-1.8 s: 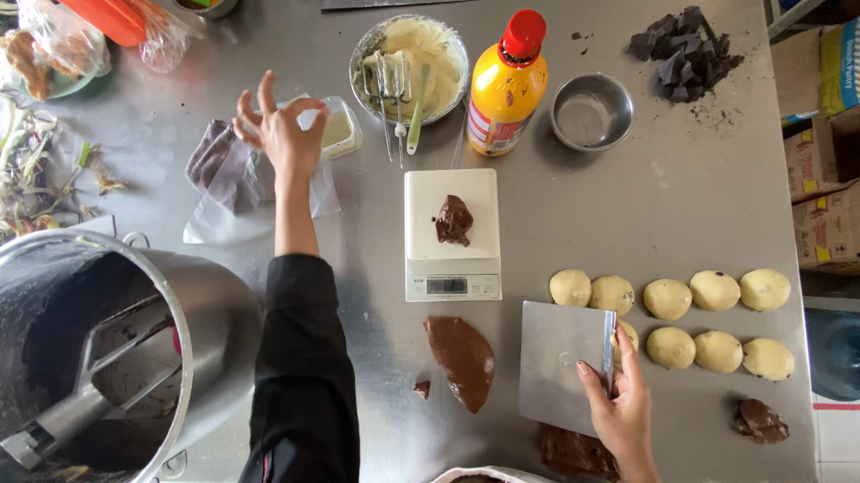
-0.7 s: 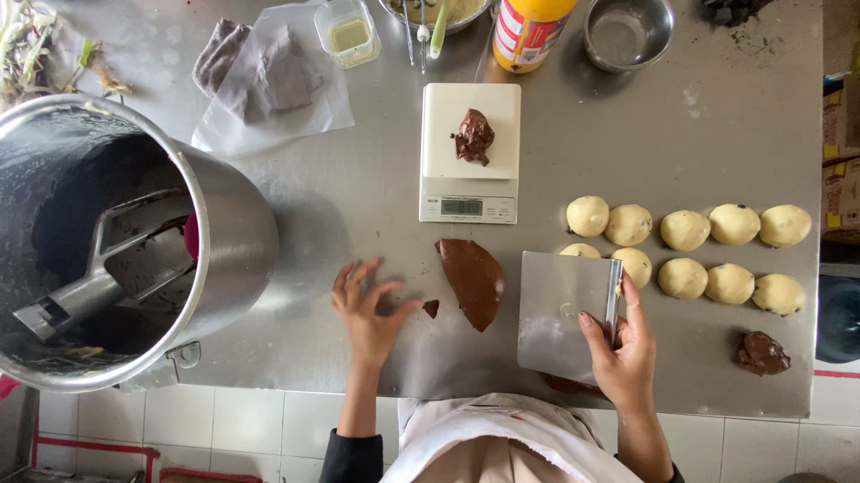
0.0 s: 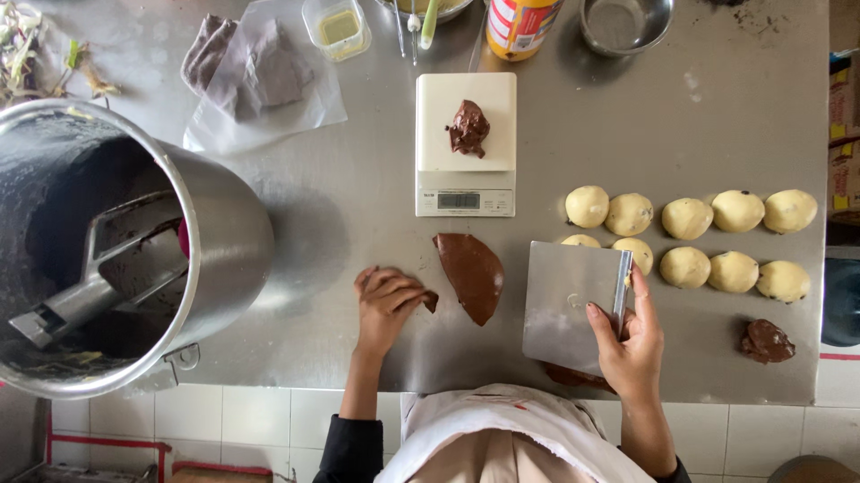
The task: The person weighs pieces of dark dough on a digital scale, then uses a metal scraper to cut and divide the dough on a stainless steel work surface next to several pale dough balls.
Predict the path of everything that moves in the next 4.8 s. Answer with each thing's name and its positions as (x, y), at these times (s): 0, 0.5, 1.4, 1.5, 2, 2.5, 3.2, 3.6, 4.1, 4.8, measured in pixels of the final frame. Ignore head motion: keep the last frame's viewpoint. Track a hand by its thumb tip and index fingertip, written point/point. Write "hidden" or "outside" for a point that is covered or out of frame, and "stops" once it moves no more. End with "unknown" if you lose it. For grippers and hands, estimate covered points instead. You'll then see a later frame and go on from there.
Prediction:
metal dough scraper: (575, 306) (558, 280) (444, 144) (474, 157) (559, 240) (590, 256) (672, 299) (754, 368) outside outside
dark dough portion: (468, 129) (468, 129) (468, 129) (468, 129) (468, 129) (468, 129) (464, 124) (443, 124) (695, 292) (702, 305)
left hand: (425, 296)/(421, 286) (435, 172)/(424, 151) (429, 173)/(418, 158) (415, 205)/(404, 193) (432, 318)/(431, 307) (459, 299)/(445, 270) (481, 134)/(473, 110) (413, 94)/(441, 105) (715, 311)/(703, 282) (687, 332)/(696, 298)
right hand: (592, 307)/(630, 263) (574, 282)/(613, 235) (460, 155)/(465, 92) (495, 160)/(514, 102) (575, 241)/(614, 196) (608, 255)/(655, 213) (693, 309)/(760, 279) (771, 381)/(846, 374) outside outside

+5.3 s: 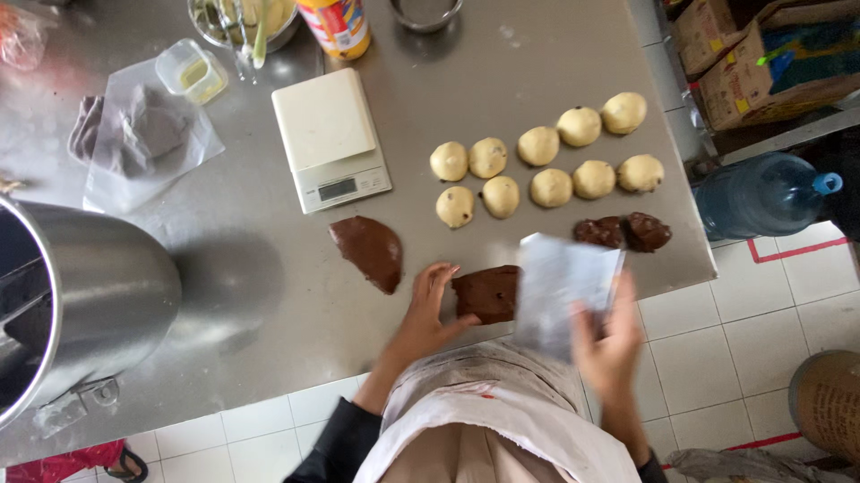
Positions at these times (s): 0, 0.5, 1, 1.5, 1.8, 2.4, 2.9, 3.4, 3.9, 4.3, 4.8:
metal dough scraper: (566, 295) (480, 305) (466, 293) (580, 265) (503, 258) (460, 276) (523, 249) (505, 307) (492, 296) (581, 280) (593, 281)
dark dough slab: (486, 295) (495, 291) (478, 295) (453, 301) (453, 301) (453, 301) (453, 301) (467, 293) (484, 297) (497, 300) (497, 300)
dark dough portion: hidden hidden (439, 301) (321, 119) stops
left hand: (470, 320)/(459, 274) (468, 326)/(462, 300) (443, 317)/(438, 290) (344, 132)/(307, 89) (453, 261)/(442, 207) (422, 227)/(430, 228) (448, 296)/(449, 286) (469, 299)/(478, 280) (453, 297)/(459, 286) (334, 117)/(324, 107) (466, 282)/(463, 260)
right hand: (575, 307)/(612, 275) (490, 331)/(487, 280) (487, 291)/(497, 255) (591, 273)/(636, 244) (516, 261)/(545, 230) (479, 278)/(502, 238) (542, 255)/(585, 222) (519, 315)/(550, 276) (500, 296)/(525, 258) (587, 289)/(633, 260) (598, 288)/(644, 260)

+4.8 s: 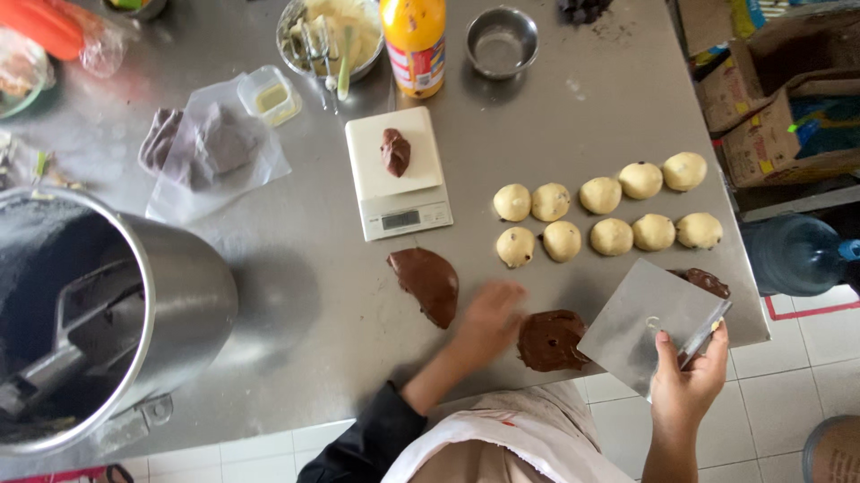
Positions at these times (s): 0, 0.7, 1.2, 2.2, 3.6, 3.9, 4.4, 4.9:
metal dough scraper: (653, 326) (647, 330) (644, 333) (565, 341) (612, 302) (623, 300) (572, 297) (574, 307)
left hand: (523, 316)/(523, 295) (550, 350)/(545, 321) (553, 353)/(542, 332) (500, 334)/(499, 307) (302, 106)/(274, 100) (263, 96)/(258, 99) (477, 275)/(449, 232) (526, 316)/(513, 297)
right hand: (659, 334)/(708, 310) (655, 340)/(704, 313) (652, 343)/(698, 317) (573, 347)/(606, 313) (622, 310)/(668, 282) (632, 308)/(677, 282) (581, 305)/(618, 275) (584, 321)/(619, 295)

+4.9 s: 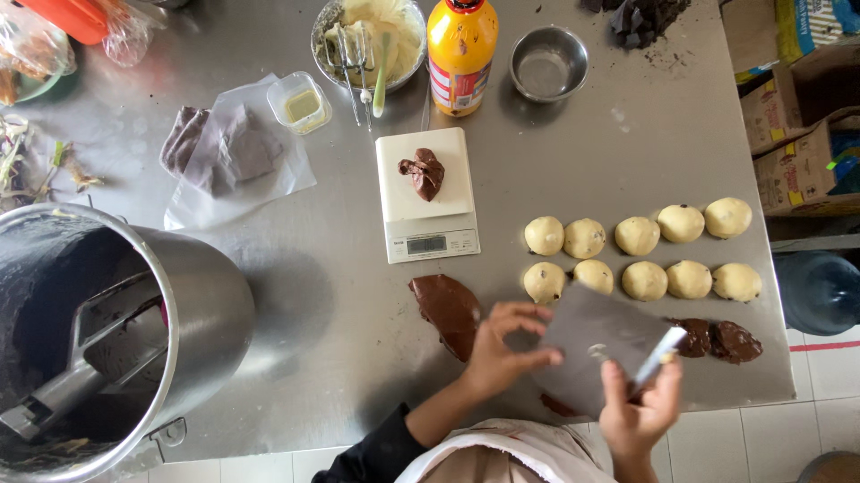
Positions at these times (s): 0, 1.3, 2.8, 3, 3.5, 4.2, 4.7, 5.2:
metal dough scraper: (602, 349) (403, 172) (578, 275) (587, 274) (726, 381) outside (673, 412) (588, 379)
dark dough slab: (556, 404) (556, 404) (556, 404) (556, 404) (556, 404) (556, 404) (595, 377) (598, 375)
dark dough portion: (426, 174) (426, 174) (426, 174) (429, 172) (392, 158) (608, 321) (654, 329) (654, 329)
left hand: (556, 358)/(543, 336) (397, 191)/(392, 181) (371, 203)/(347, 183) (451, 190)/(426, 141) (329, 158)/(374, 153) (606, 340)/(619, 305) (565, 361)/(568, 329) (573, 402)/(557, 353)
right hand: (613, 365)/(651, 342) (420, 197)/(411, 134) (587, 281)/(630, 247) (597, 280)/(639, 249) (739, 396)/(801, 392) outside (686, 425)/(734, 412) (598, 413)/(604, 374)

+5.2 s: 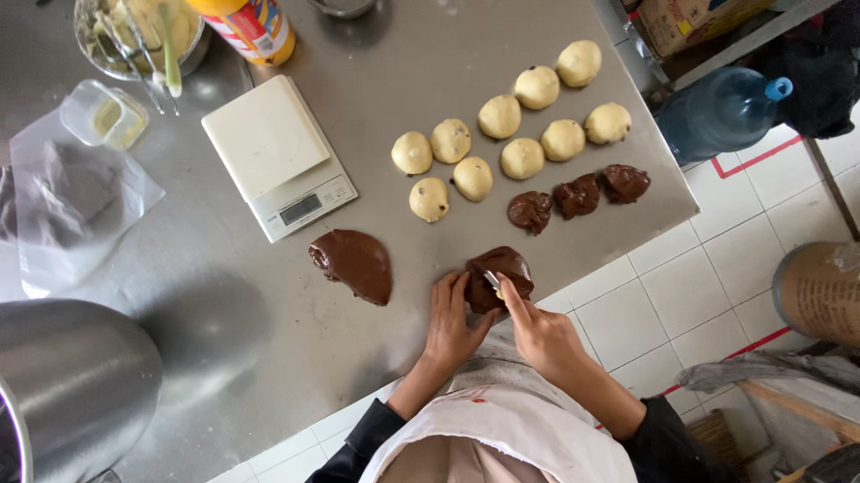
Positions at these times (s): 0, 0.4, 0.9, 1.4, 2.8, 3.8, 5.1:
metal dough scraper: (496, 286) (491, 270) (625, 242) (591, 236) (476, 243) (567, 305) (591, 258)
dark dough portion: hidden (468, 290) (316, 224) (275, 148) stops
left hand: (495, 312)/(465, 273) (486, 311)/(454, 275) (330, 238)/(310, 226) (298, 176)/(244, 155) (454, 290)/(434, 227) (487, 291)/(496, 257) (292, 166)/(257, 148)
right hand: (517, 314)/(505, 275) (509, 288)/(513, 240) (636, 247)/(671, 224) (603, 248)/(622, 218) (485, 256)/(501, 216) (571, 307)/(622, 266) (597, 270)/(649, 237)

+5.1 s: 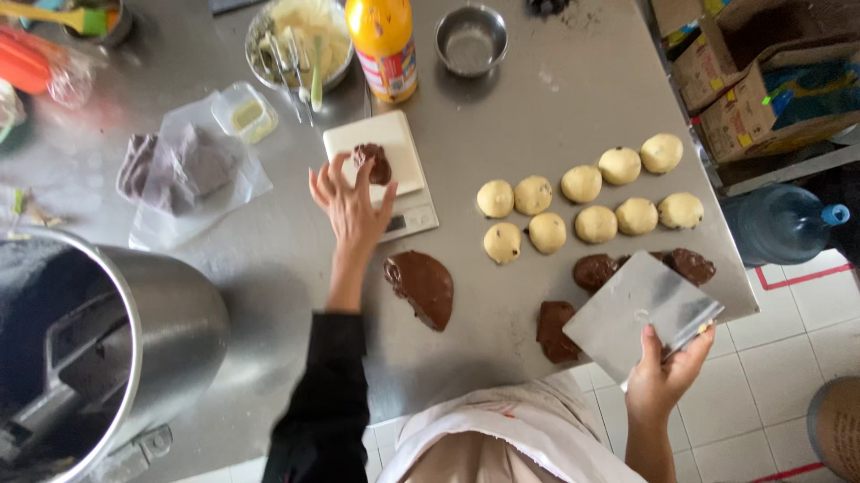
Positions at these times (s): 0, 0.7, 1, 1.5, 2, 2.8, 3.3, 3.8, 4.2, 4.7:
metal dough scraper: (641, 319) (651, 323) (675, 332) (622, 327) (555, 306) (595, 363) (584, 353) (624, 351) (552, 282) (438, 189)
dark dough slab: (556, 331) (565, 344) (562, 337) (555, 326) (548, 334) (468, 326) (491, 314) (512, 319) (481, 322) (481, 322)
left hand: (389, 179)/(367, 158) (571, 323)/(577, 297) (588, 344)/(590, 320) (538, 323)/(526, 285) (541, 380)/(515, 318) (482, 339)/(459, 305) (495, 319)/(484, 289) (498, 339)/(498, 309) (339, 184)/(332, 159) (354, 183)/(355, 158)
right hand: (645, 331)/(702, 310) (656, 336)/(709, 318) (682, 344)/(733, 334) (639, 342)/(655, 308) (569, 344)/(563, 297) (603, 373)/(624, 344) (597, 363)/(623, 345) (632, 357)/(668, 336) (559, 289)/(586, 264) (446, 194)/(460, 155)

